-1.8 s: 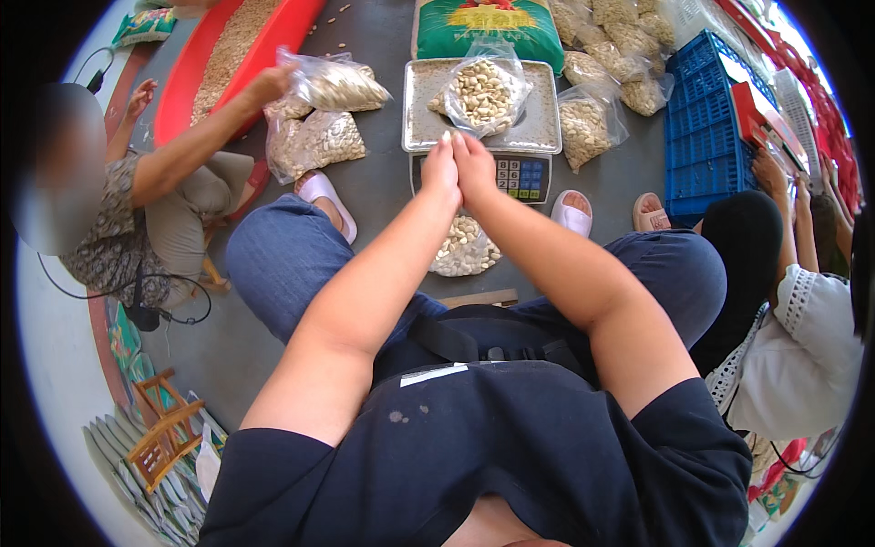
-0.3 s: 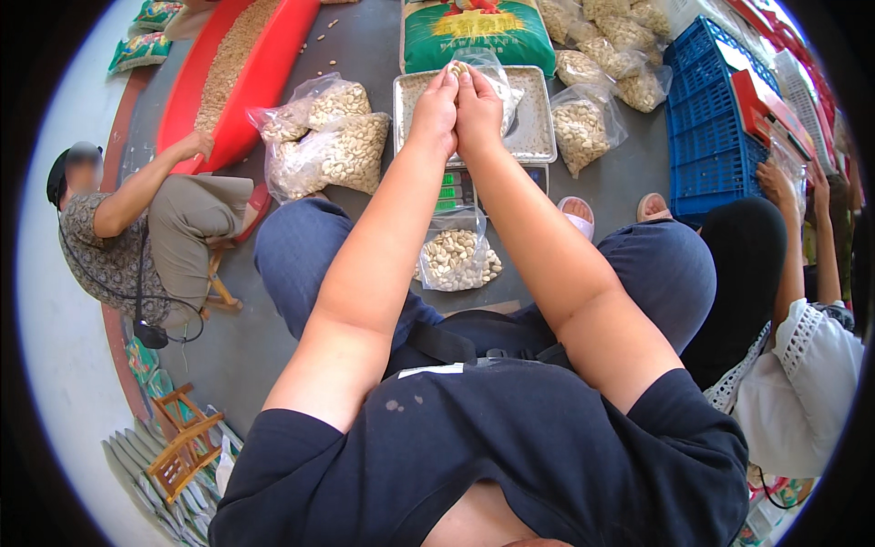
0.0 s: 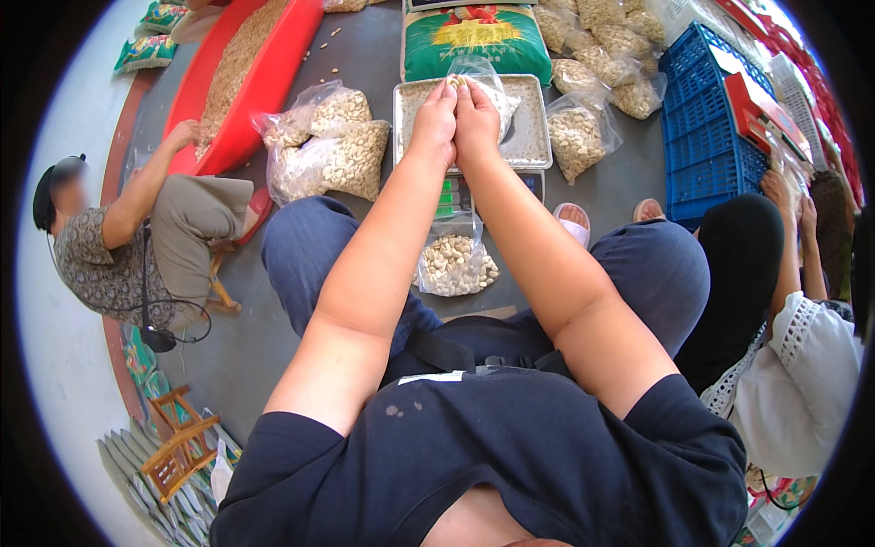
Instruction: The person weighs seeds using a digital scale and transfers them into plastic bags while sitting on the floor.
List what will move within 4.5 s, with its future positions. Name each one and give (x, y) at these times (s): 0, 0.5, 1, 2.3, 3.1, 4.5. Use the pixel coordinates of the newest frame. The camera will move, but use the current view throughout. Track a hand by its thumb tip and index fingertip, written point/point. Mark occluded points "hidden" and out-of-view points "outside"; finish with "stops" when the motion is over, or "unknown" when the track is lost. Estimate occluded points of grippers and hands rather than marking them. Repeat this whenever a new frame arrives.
clear plastic bag of seeds: (489, 98) (489, 98) (489, 98) (489, 98) (483, 122) (598, 142)
left hand: (451, 85)/(457, 77) (464, 91)/(461, 82) (466, 91)/(464, 83) (449, 245)/(465, 250) (466, 149)/(427, 124) (338, 150)/(338, 150)
right hand: (462, 88)/(456, 79) (469, 93)/(464, 87) (469, 93)/(464, 86) (441, 245)/(439, 247) (524, 147)/(517, 136) (610, 131)/(606, 123)

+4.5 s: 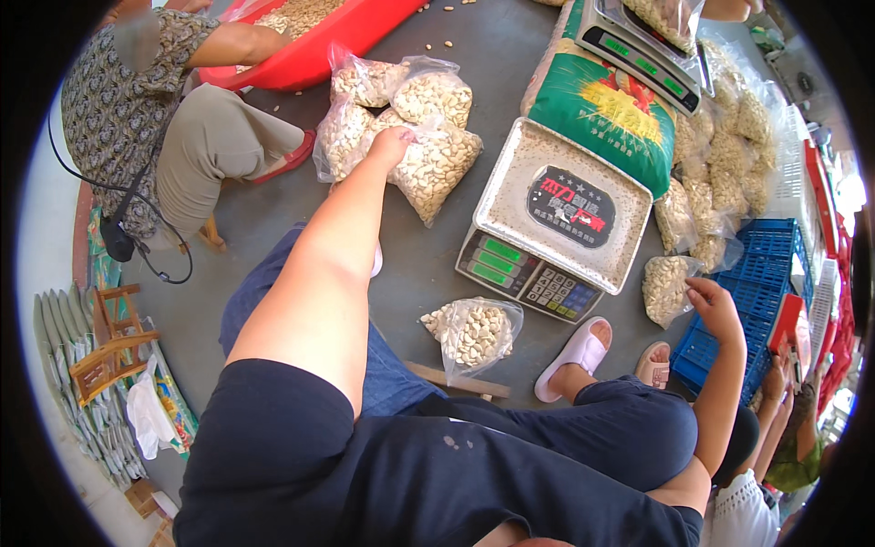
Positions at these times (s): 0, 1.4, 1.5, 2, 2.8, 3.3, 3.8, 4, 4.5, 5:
clear plastic bag of seeds: (432, 165) (612, 199) (591, 204) (589, 236) (581, 197) (582, 208) (573, 196) (569, 186) stops
left hand: (411, 138)/(411, 138) (565, 239)/(562, 230) (554, 246)/(551, 233) (592, 185)/(588, 158) (602, 210)/(605, 219) (548, 203)/(546, 196) (555, 160)/(556, 167) (551, 155)/(549, 151) (566, 163)/(566, 158) (585, 183)/(589, 173)
right hand: (692, 294)/(691, 282) (647, 245)/(648, 245) (633, 248)/(630, 247) (652, 224)/(658, 218) (549, 207)/(552, 194) (601, 207)/(598, 207) (583, 179)/(581, 178) (575, 168)/(569, 165) (574, 164)/(566, 161) (593, 185)/(582, 175)

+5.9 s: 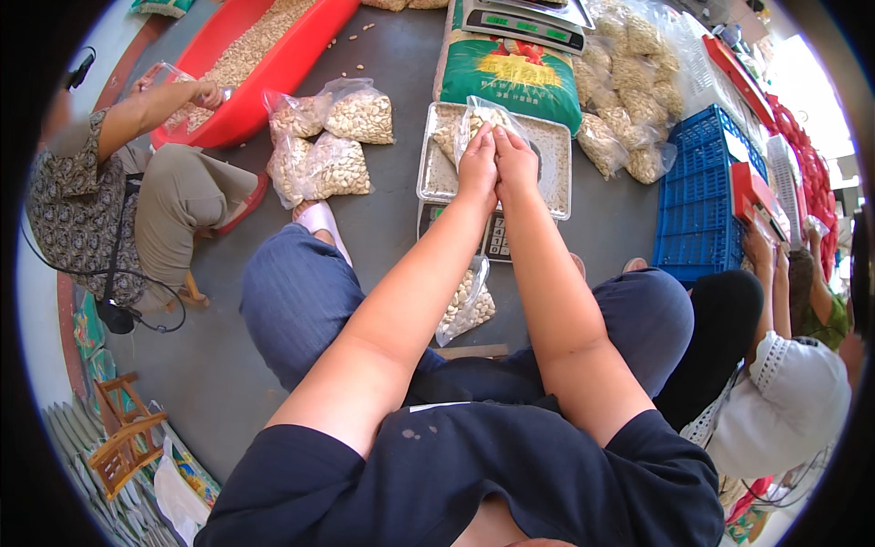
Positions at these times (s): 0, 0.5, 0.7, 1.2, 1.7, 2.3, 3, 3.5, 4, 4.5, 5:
clear plastic bag of seeds: (481, 133) (481, 133) (481, 133) (481, 133) (481, 133) (484, 150) (602, 156) (612, 201) stops
clear plastic bag of seeds: (358, 115) (358, 115) (358, 115) (358, 115) (358, 115) (358, 115) (358, 115) (358, 115) (358, 115) (377, 98) (511, 113)
left hand: (489, 134)/(493, 123) (491, 124)/(495, 116) (489, 128)/(494, 118) (452, 255)/(460, 256) (443, 288)/(443, 293) (468, 172)/(432, 151) (556, 124)/(560, 125) (593, 181)/(595, 182) (345, 106)/(324, 74) (367, 64)/(367, 60) (495, 73)/(498, 66)
right hand: (499, 130)/(493, 127) (497, 124)/(493, 122) (497, 125)/(491, 123) (455, 255)/(449, 255) (466, 301)/(470, 297) (532, 188)/(504, 158) (651, 141)/(659, 156) (649, 212)/(652, 214) (599, 155)/(597, 153) (595, 157)/(591, 154) (604, 158)/(598, 151)

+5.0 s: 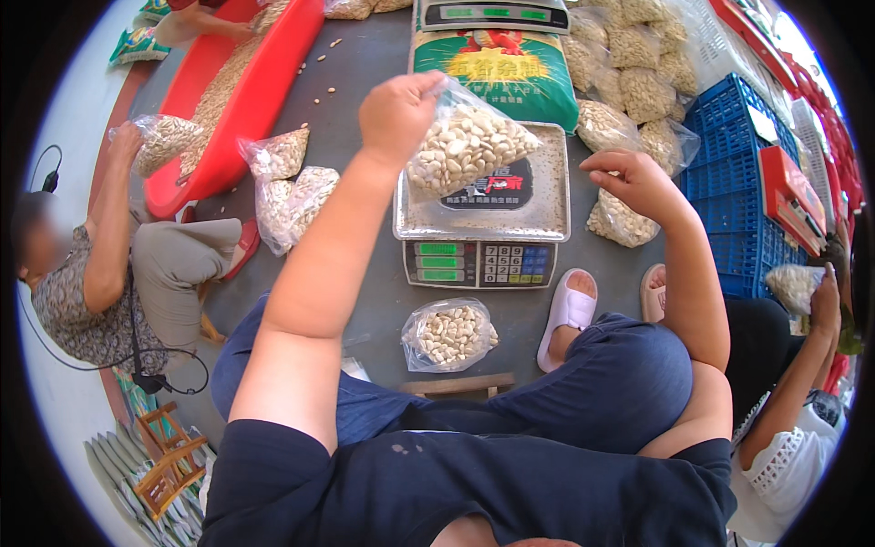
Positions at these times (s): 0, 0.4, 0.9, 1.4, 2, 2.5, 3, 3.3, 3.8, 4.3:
clear plastic bag of seeds: (465, 144) (482, 168) (469, 171) (481, 186) (475, 173) stops
left hand: (438, 95)/(442, 85) (497, 204)/(476, 195) (422, 176)/(432, 165) (473, 165)/(492, 155) (452, 177)/(449, 168) (459, 150)/(472, 146) (457, 158)/(468, 147) (439, 258)/(452, 248) (442, 298)/(459, 302) (349, 277)/(343, 227)
right hand: (595, 179)/(587, 169) (567, 167)/(552, 160) (488, 200)/(486, 183) (510, 173)/(513, 159) (489, 158)/(510, 154) (473, 146)/(467, 148) (472, 155)/(464, 151) (450, 254)/(445, 249) (451, 301)/(449, 298) (474, 175)/(493, 152)

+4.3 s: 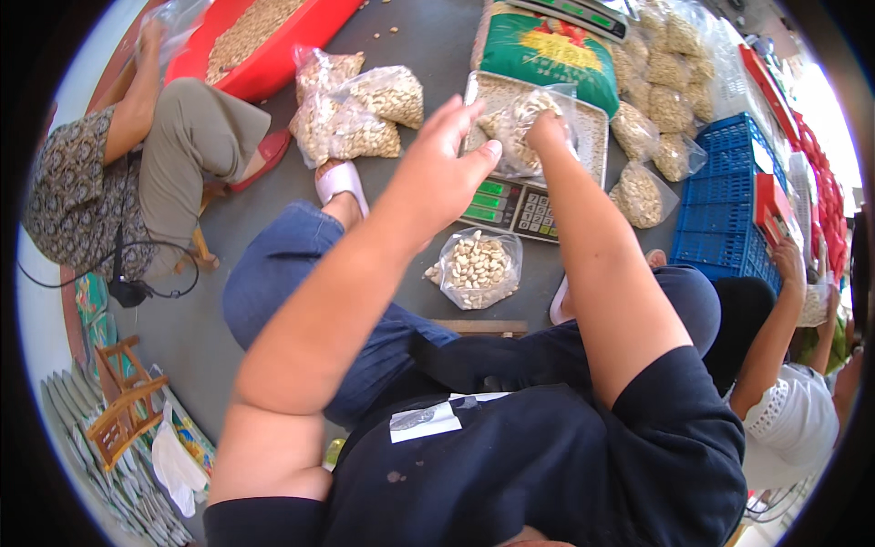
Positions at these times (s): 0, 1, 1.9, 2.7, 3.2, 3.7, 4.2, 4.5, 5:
clear plastic bag of seeds: (526, 127) (528, 126) (533, 131) (522, 142) (520, 150) (520, 156) (519, 147) (525, 138) (537, 133)
left hand: (486, 153)/(476, 114) (464, 148)/(445, 141) (473, 141)/(448, 144) (464, 156)/(443, 153) (470, 170)/(448, 162) (471, 179)/(448, 173) (482, 174)/(463, 165) (478, 160)/(459, 154) (462, 150)/(444, 135)
right hand: (526, 130)/(545, 116) (494, 166)/(499, 166) (553, 125)/(557, 132) (465, 263)/(470, 259) (496, 259)/(497, 256) (474, 272)/(476, 268) (515, 214)/(505, 214) (549, 135)/(543, 139) (597, 102)/(600, 99)

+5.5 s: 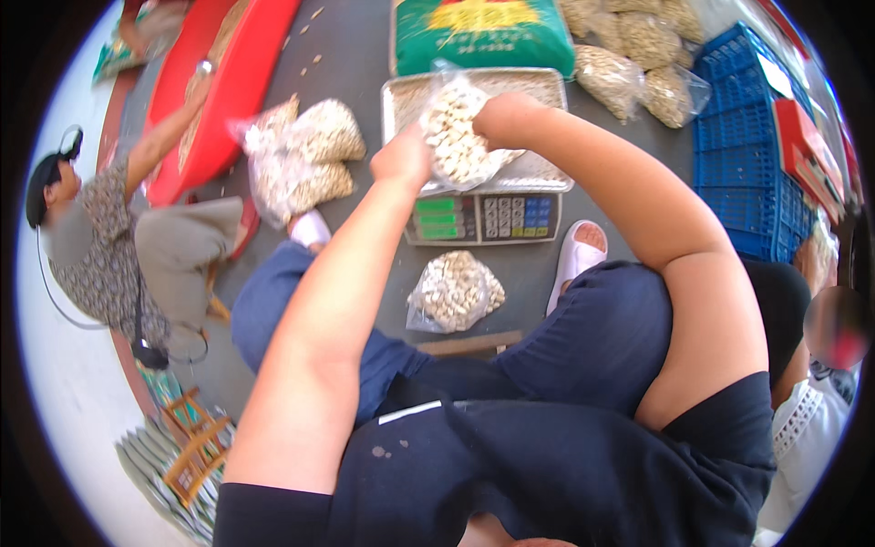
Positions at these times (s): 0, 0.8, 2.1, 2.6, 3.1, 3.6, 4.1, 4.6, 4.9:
clear plastic bag of seeds: (458, 130) (642, 166) hidden hidden hidden hidden hidden hidden hidden
clear plastic bag of seeds: (325, 131) (325, 131) (400, 102) (478, 92) (485, 107) (462, 119) (459, 118) (468, 114) (463, 110)
left hand: (431, 156)/(413, 131) (613, 162)/(617, 160) (347, 61)/(351, 68) (446, 52)/(442, 59) (452, 65)/(453, 61) (451, 120)/(451, 125) (421, 126)/(417, 125) (469, 114)/(461, 113) (459, 101)/(464, 98)
right hand: (493, 145)/(489, 133) (684, 172)/(690, 177) (533, 141)/(522, 129) (545, 170)/(531, 142) (549, 110)/(546, 99) (468, 81)/(459, 76) (503, 113)/(503, 106) (491, 106)/(504, 107) (474, 99)/(471, 101)

